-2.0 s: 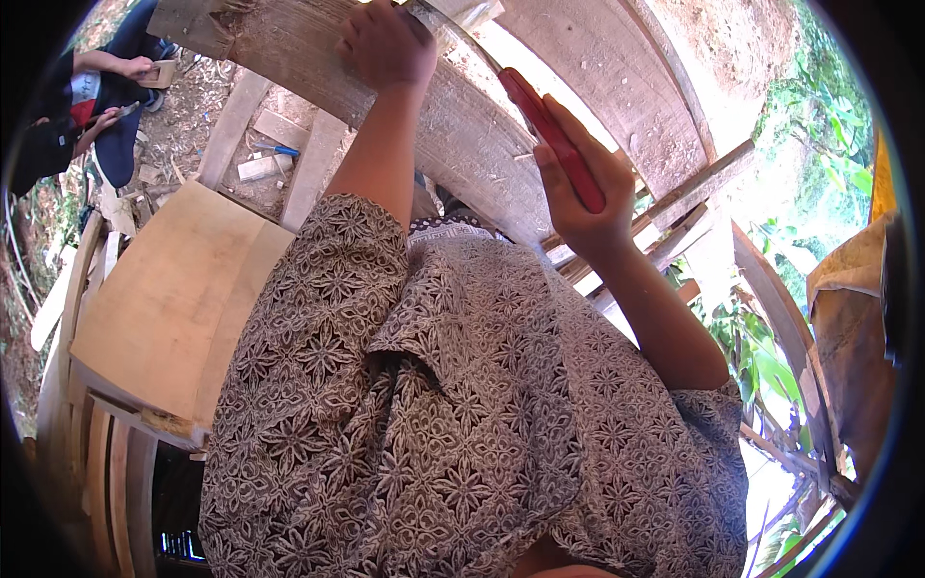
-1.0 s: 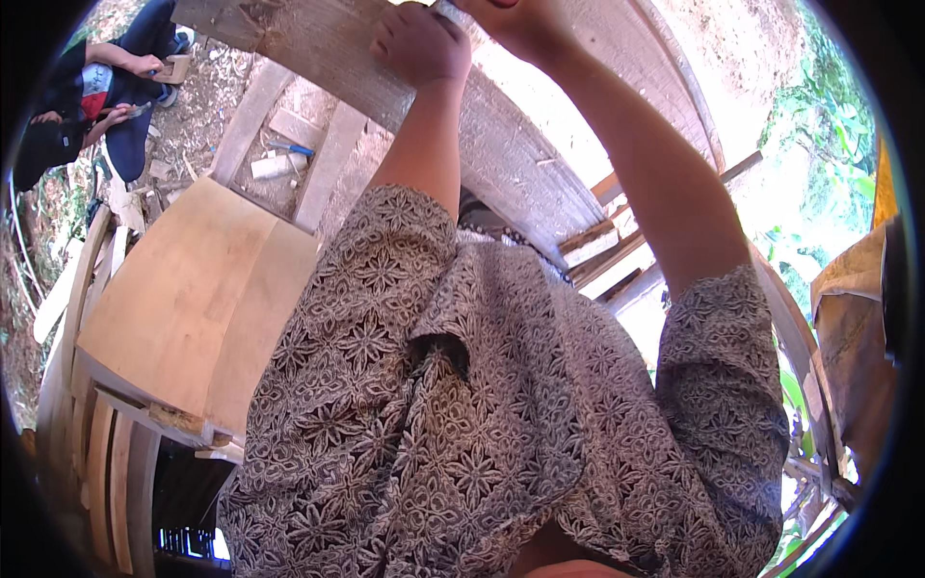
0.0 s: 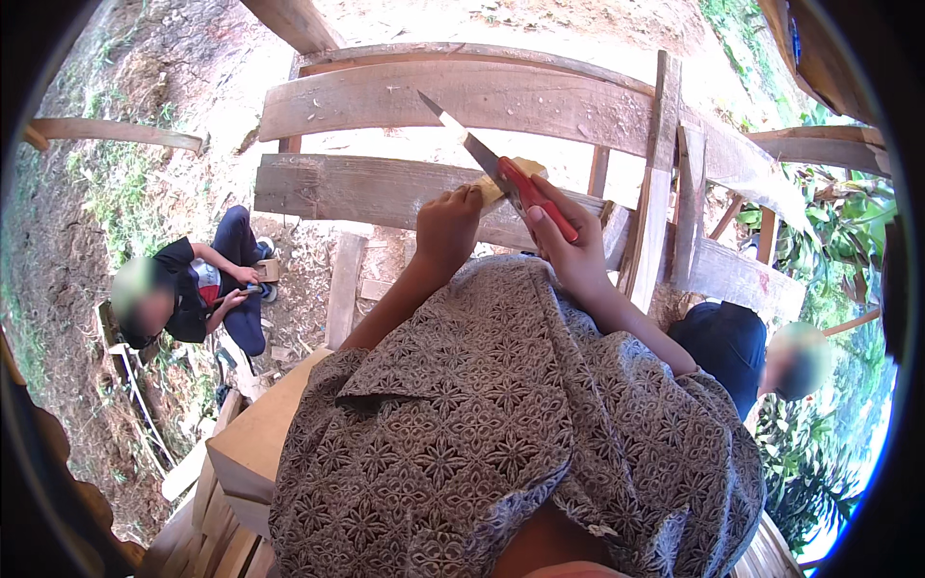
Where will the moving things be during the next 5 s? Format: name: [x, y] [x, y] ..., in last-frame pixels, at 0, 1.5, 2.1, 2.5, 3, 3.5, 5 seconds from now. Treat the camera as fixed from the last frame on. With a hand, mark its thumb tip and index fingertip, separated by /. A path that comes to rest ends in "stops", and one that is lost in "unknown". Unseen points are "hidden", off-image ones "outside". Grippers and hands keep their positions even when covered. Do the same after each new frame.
hand saw with red handle: [484, 156] [567, 168] [536, 155] [531, 178] [557, 174] [575, 152] [548, 166]
small pale wooden block: [499, 185] [473, 221] [483, 226] [488, 239] [488, 237] [424, 215] [426, 146]
left hand: [476, 212]/[476, 191] [447, 225]/[461, 208] [449, 256]/[404, 174] [469, 249]/[435, 199] [471, 246]/[431, 206] [409, 226]/[412, 220] [442, 170]/[404, 152]
right hand: [529, 214]/[531, 184] [611, 218]/[583, 217] [545, 235]/[538, 218] [515, 271]/[540, 250] [516, 247]/[539, 233] [625, 223]/[612, 190] [647, 226]/[622, 209]

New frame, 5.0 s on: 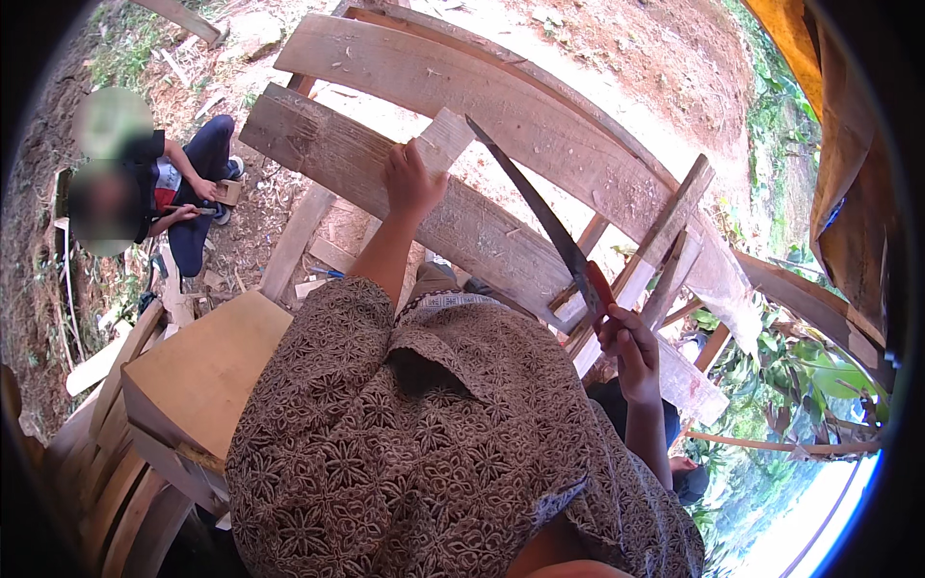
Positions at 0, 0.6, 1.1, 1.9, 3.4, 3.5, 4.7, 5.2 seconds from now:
hand saw with red handle: [556, 234] [506, 182] [499, 179] [505, 184] [472, 176] [474, 178] [446, 154] [487, 184]
left hand: [443, 175]/[414, 141] [443, 155]/[405, 136] [419, 146]/[406, 144] [423, 152]/[407, 150] [419, 146]/[400, 144] [419, 146]/[401, 144] [425, 149]/[408, 147] [410, 142]/[402, 145]
right hand: [621, 331]/[607, 307] [562, 245]/[556, 237] [564, 240]/[557, 231] [572, 253]/[562, 247] [511, 218]/[506, 186] [514, 218]/[510, 185] [481, 192]/[466, 158] [530, 236]/[528, 204]

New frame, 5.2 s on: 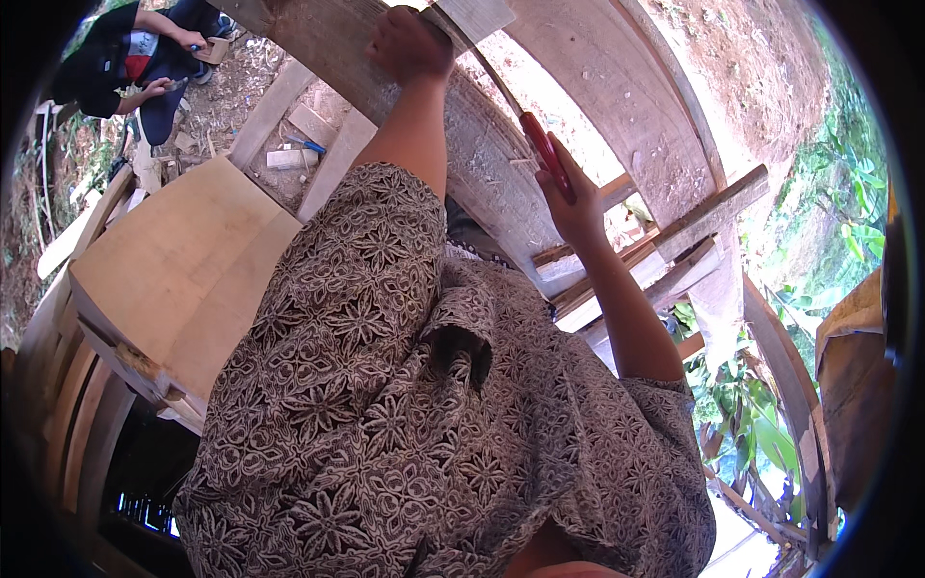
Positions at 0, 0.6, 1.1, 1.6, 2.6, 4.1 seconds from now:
hand saw with red handle: [506, 94] [454, 30] [460, 28] [457, 32] outside outside
left hand: [421, 18]/[409, 19] [434, 21]/[422, 28] [433, 16]/[421, 18] [434, 20]/[411, 14] [448, 25]/[432, 23] [439, 27]/[428, 18]
right hand: [541, 177]/[552, 137] [508, 85]/[507, 43] [497, 89]/[508, 53] [488, 101]/[505, 62] outside outside

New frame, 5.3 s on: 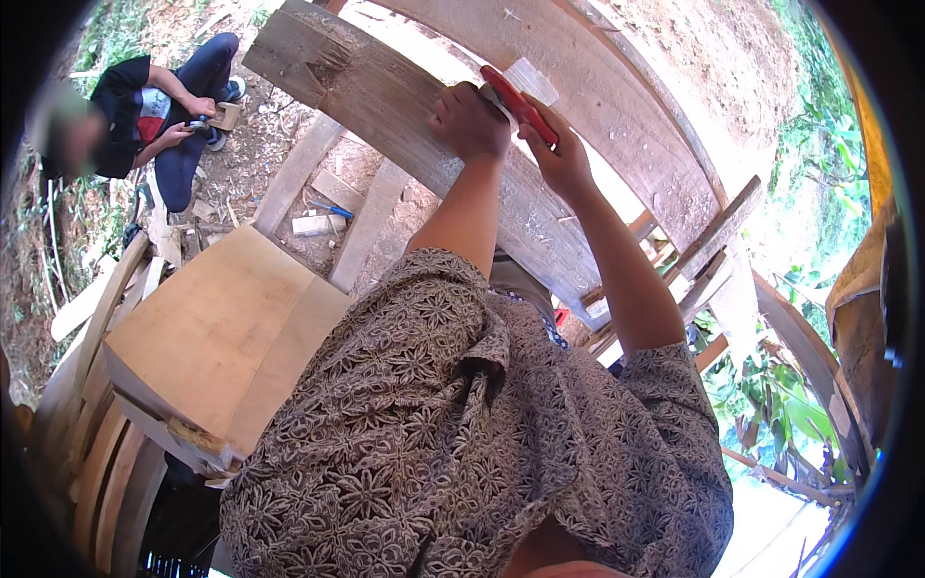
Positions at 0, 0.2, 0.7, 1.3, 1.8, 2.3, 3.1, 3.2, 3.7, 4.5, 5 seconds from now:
hand saw with red handle: [488, 78] [475, 83] [492, 101] [556, 79] [674, 213] [656, 236] [608, 182] [611, 184] [620, 164] [612, 172] [609, 168]
small pale wooden block: [517, 91] [504, 91] [526, 134] [516, 136] [497, 102] [501, 99] [523, 113] [521, 114] [521, 112] [526, 116] [527, 119]
left hand: [491, 98]/[470, 94] [492, 109]/[468, 97] [512, 187]/[495, 145] [503, 180]/[496, 117] [479, 123]/[478, 103] [501, 140]/[471, 85] [506, 143]/[486, 109] [506, 129]/[489, 103] [500, 118]/[487, 114] [503, 112]/[490, 106] [504, 114]/[483, 113]
right hand: [520, 131]/[523, 98] [513, 131]/[516, 100] [563, 146]/[546, 144] [626, 176]/[604, 182] [680, 300]/[664, 302] [675, 307]/[658, 308] [651, 264]/[651, 267] [656, 269]/[660, 270] [661, 246]/[676, 259] [644, 252]/[662, 264] [648, 257]/[675, 268]

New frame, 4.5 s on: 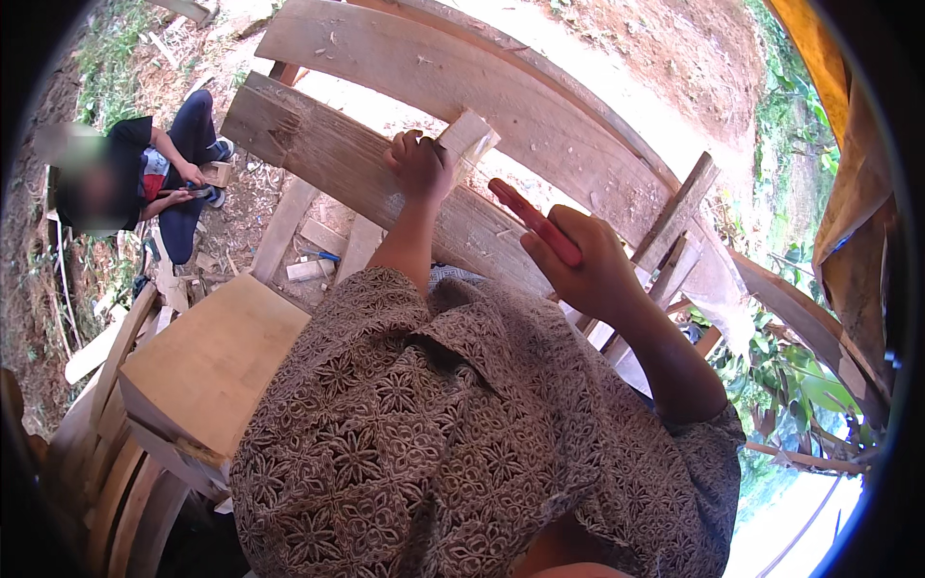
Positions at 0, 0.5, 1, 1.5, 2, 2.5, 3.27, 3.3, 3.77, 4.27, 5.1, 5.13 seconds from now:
hand saw with red handle: [486, 179] [483, 177] [457, 159] [475, 189] [487, 192] [443, 154] [437, 146] [434, 144] hidden hidden [494, 180] [495, 181]
small pale wooden block: [460, 147] [462, 149] [462, 151] [450, 150] [452, 145] [456, 144] [458, 146] [456, 147] [452, 151] [469, 167] [460, 165] [460, 166]
left hand: [438, 148]/[427, 144] [439, 149]/[424, 151] [440, 152]/[429, 156] [430, 152]/[417, 150] [426, 146]/[416, 150] [434, 146]/[424, 146] [436, 146]/[427, 152] [438, 146]/[428, 151] [440, 148]/[426, 141] [454, 158]/[447, 164] [433, 145]/[424, 151] [433, 145]/[423, 150]
right hand: [528, 243]/[557, 251] [531, 246]/[566, 253] [490, 201]/[518, 214] [503, 241]/[520, 242] [520, 236]/[530, 233] [467, 179]/[494, 191] [467, 182]/[484, 189] [467, 179]/[484, 187] [367, 112]/[378, 115] [371, 110]/[387, 112] [550, 225]/[554, 244] [552, 227]/[556, 246]

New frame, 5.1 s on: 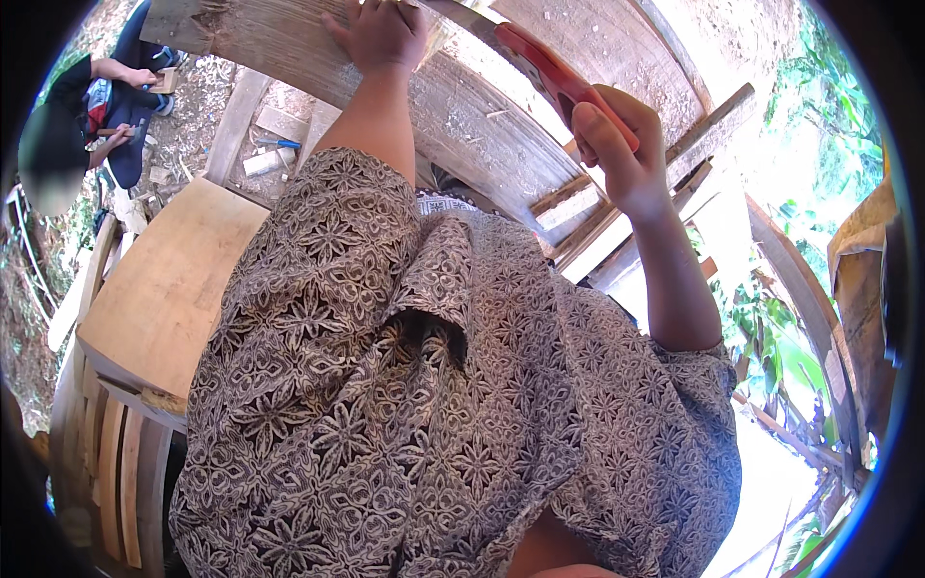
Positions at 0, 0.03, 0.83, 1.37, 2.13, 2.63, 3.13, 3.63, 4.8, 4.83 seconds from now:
hand saw with red handle: [488, 32] [489, 33] [465, 29] [428, 2] [501, 45] [699, 125] [578, 66] [598, 92] stops
small pale wooden block: [438, 26] [438, 27] [454, 21] outside [455, 8] outside [419, 33] [483, 115] [471, 37] [464, 43]
left hand: [402, 1]/[389, 10] [402, 0]/[388, 9] [412, 8]/[400, 16] [401, 3]/[387, 10] [426, 23]/[423, 4] outside/[408, 2] [361, 17]/[337, 38] [399, 153]/outside [457, 46]/outside [453, 51]/outside
right hand: [576, 106]/[575, 134] [578, 110]/[578, 138] [530, 94]/[557, 134] [468, 61]/[479, 66] [544, 157]/[506, 168] [732, 252]/[695, 186] [475, 109]/[494, 100] [515, 172]/[540, 135] [458, 64]/[526, 56] [453, 70]/[515, 59]

